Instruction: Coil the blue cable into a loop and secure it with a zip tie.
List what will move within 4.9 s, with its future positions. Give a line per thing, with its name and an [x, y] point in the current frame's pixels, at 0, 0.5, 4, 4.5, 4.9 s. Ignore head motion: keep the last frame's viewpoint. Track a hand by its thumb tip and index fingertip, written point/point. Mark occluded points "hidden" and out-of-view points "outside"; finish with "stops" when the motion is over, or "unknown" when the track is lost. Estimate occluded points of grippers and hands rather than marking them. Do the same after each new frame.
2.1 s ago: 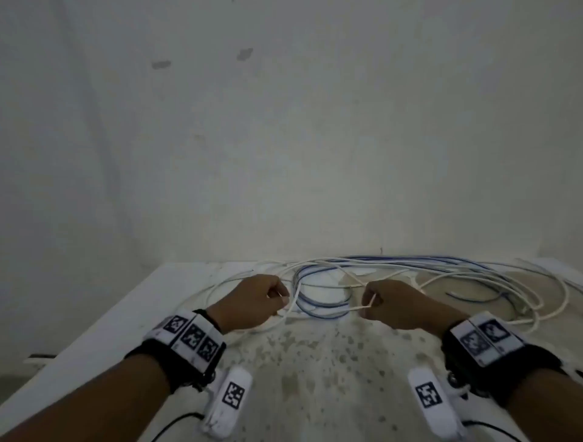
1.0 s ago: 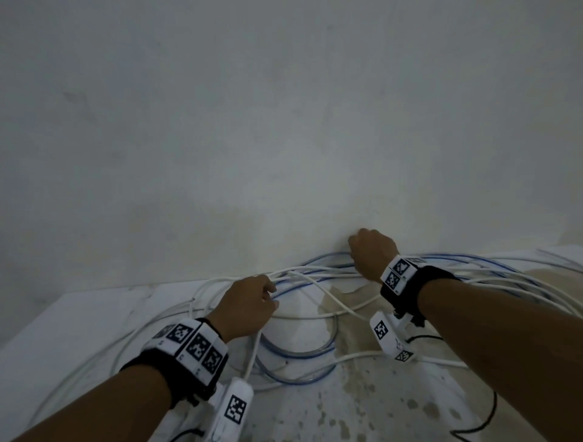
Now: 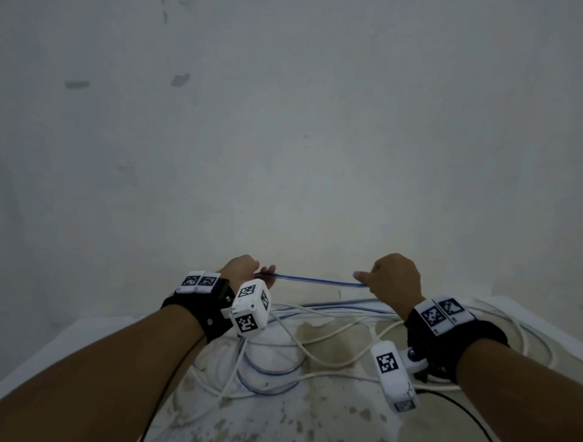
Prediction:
blue cable: [314, 281] [311, 307] [302, 302] [271, 342] [262, 353]
left hand: [260, 264]/[261, 264] [238, 250]/[243, 252] [252, 252]/[257, 259] [208, 270]/[209, 276] [250, 285]/[258, 291]
right hand: [355, 269]/[378, 289] [424, 285]/[413, 294] [414, 267]/[395, 275] [367, 295]/[347, 297] [293, 276]/[275, 289]

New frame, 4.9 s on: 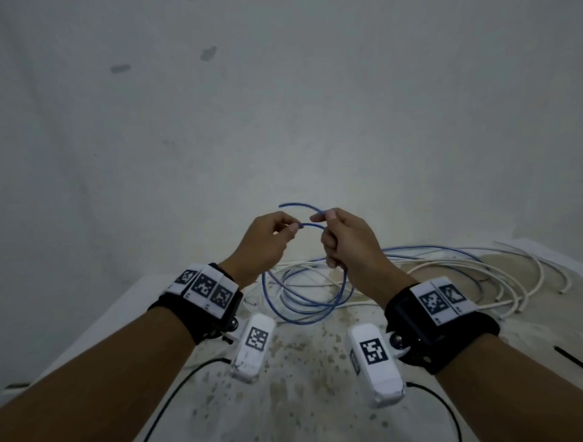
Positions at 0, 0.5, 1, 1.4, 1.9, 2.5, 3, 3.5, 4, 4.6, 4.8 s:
blue cable: [308, 273] [307, 276] [310, 289] [304, 292] [296, 295] [295, 303] [293, 306] [290, 308] [287, 308] [296, 304] [308, 275]
left hand: [293, 223]/[300, 228] [273, 252]/[284, 259] [277, 253]/[283, 259] [283, 253]/[290, 255] [282, 256]/[289, 261] [291, 255]/[292, 272] [289, 256]/[291, 272] [277, 260]/[278, 272] [283, 257]/[286, 270] [275, 244]/[279, 260] [267, 256]/[268, 288]
right hand: [329, 211]/[315, 222] [339, 232]/[330, 238] [326, 232]/[315, 246] [313, 242]/[301, 250] [303, 256]/[294, 263] [296, 270]/[292, 271] [301, 264]/[295, 278] [301, 258]/[306, 262] [288, 258]/[288, 281] [288, 254]/[294, 273] [314, 222]/[317, 237]

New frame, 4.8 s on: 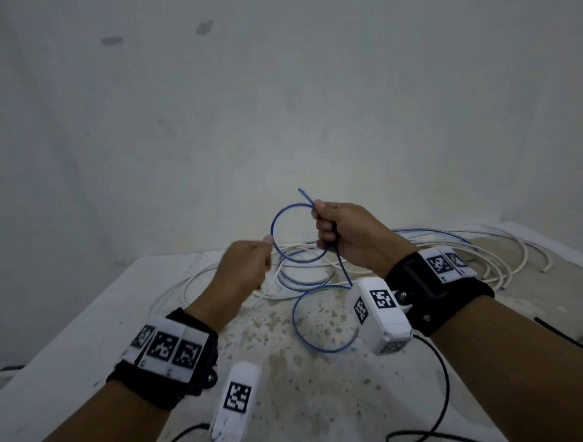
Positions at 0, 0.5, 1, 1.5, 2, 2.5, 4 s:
blue cable: [308, 251] [336, 219] [325, 211] [303, 227] [295, 233] [294, 235] [290, 247]
left hand: [268, 232]/[270, 264] [296, 235]/[301, 228] [281, 202]/[296, 203] [274, 196]/[284, 211] [271, 200]/[281, 205] [272, 199]/[293, 199] [288, 195]/[298, 208]
right hand: [314, 200]/[317, 214] [364, 179]/[359, 193] [346, 194]/[343, 210] [323, 204]/[320, 219] [313, 205]/[312, 220] [312, 206]/[310, 221] [302, 211]/[292, 232]

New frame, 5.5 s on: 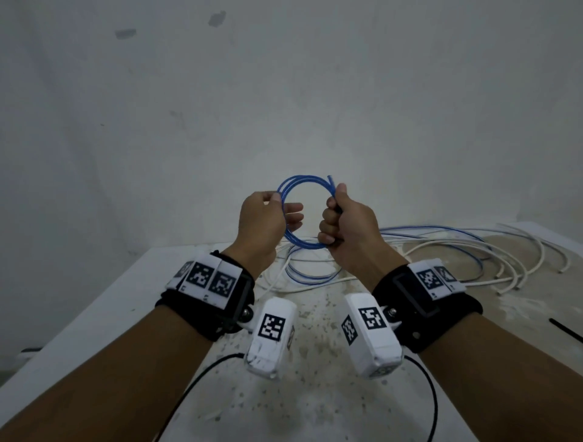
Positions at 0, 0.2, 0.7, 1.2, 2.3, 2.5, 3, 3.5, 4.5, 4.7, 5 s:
blue cable: [308, 212] [309, 213] [293, 225] [292, 235] [288, 249] [291, 253] [302, 261] [305, 266] [431, 282] [468, 290] [488, 299]
left hand: [275, 194]/[285, 194] [278, 196]/[289, 191] [274, 185]/[289, 188] [278, 193]/[292, 200] [292, 201]/[292, 217] [294, 207]/[292, 216] [304, 215]/[298, 228] [307, 220]/[304, 235] [441, 232]/[433, 252] [480, 238]/[475, 258] [496, 244]/[495, 265]
right hand: [343, 185]/[334, 206] [340, 187]/[335, 209] [315, 193]/[317, 216] [307, 201]/[313, 224] [301, 205]/[300, 227] [301, 209]/[301, 232] [310, 214]/[301, 240] [316, 224]/[317, 234] [450, 238]/[440, 245] [494, 239]/[483, 254] outside

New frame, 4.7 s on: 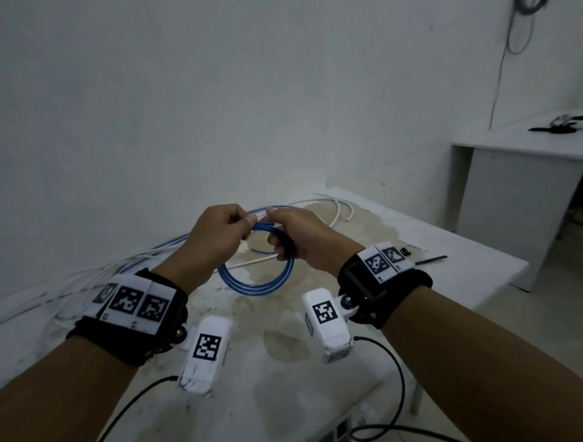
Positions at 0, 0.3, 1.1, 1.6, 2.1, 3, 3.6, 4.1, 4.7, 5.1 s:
blue cable: [256, 260] [268, 263] [237, 272] [237, 278] [249, 281] [126, 311] [78, 319] [69, 317] [74, 314] [75, 316]
black zip tie: [430, 261] [430, 261] [414, 262] [404, 262] [405, 278] [94, 292] [47, 302] [11, 294] [43, 278] [26, 283]
left hand: [254, 213]/[253, 232] [265, 215]/[265, 233] [233, 221]/[235, 241] [235, 226]/[238, 244] [248, 229]/[247, 248] [114, 260]/[114, 279] [62, 268]/[62, 288] [52, 268]/[59, 280] [52, 266]/[61, 273] [54, 263]/[69, 281]
right hand: [267, 211]/[262, 226] [346, 236]/[350, 237] [383, 249]/[386, 251] [398, 241]/[405, 248] [402, 251]/[408, 261] [121, 252]/[120, 252] [74, 271]/[79, 273] [52, 267]/[66, 263] [53, 243]/[68, 264] [46, 242]/[58, 263]

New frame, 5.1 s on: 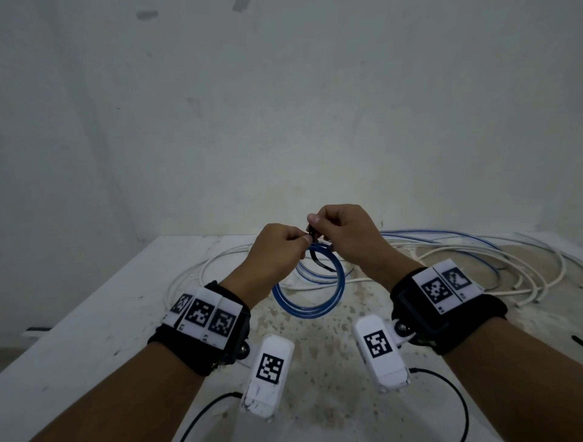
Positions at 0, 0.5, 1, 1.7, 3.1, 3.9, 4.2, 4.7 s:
blue cable: [309, 282] [298, 276] [309, 284] [310, 292] [298, 297] [304, 296] [310, 302] [317, 306]
black zip tie: [314, 248] [295, 236] [310, 237] [310, 251] [316, 258] [318, 257] [326, 258] [323, 250]
left hand: [307, 233]/[311, 250] [292, 233]/[302, 241] [304, 237]/[310, 249] [304, 247]/[308, 261] [308, 253]/[307, 266] [314, 247]/[312, 267] [320, 254]/[328, 269] [311, 262]/[316, 272]
right hand: [309, 214]/[310, 234] [293, 255]/[295, 251] [318, 221]/[310, 221] [312, 229]/[305, 226] [319, 244]/[318, 245] [315, 235]/[316, 244] [323, 237]/[322, 238] [316, 235]/[324, 246]

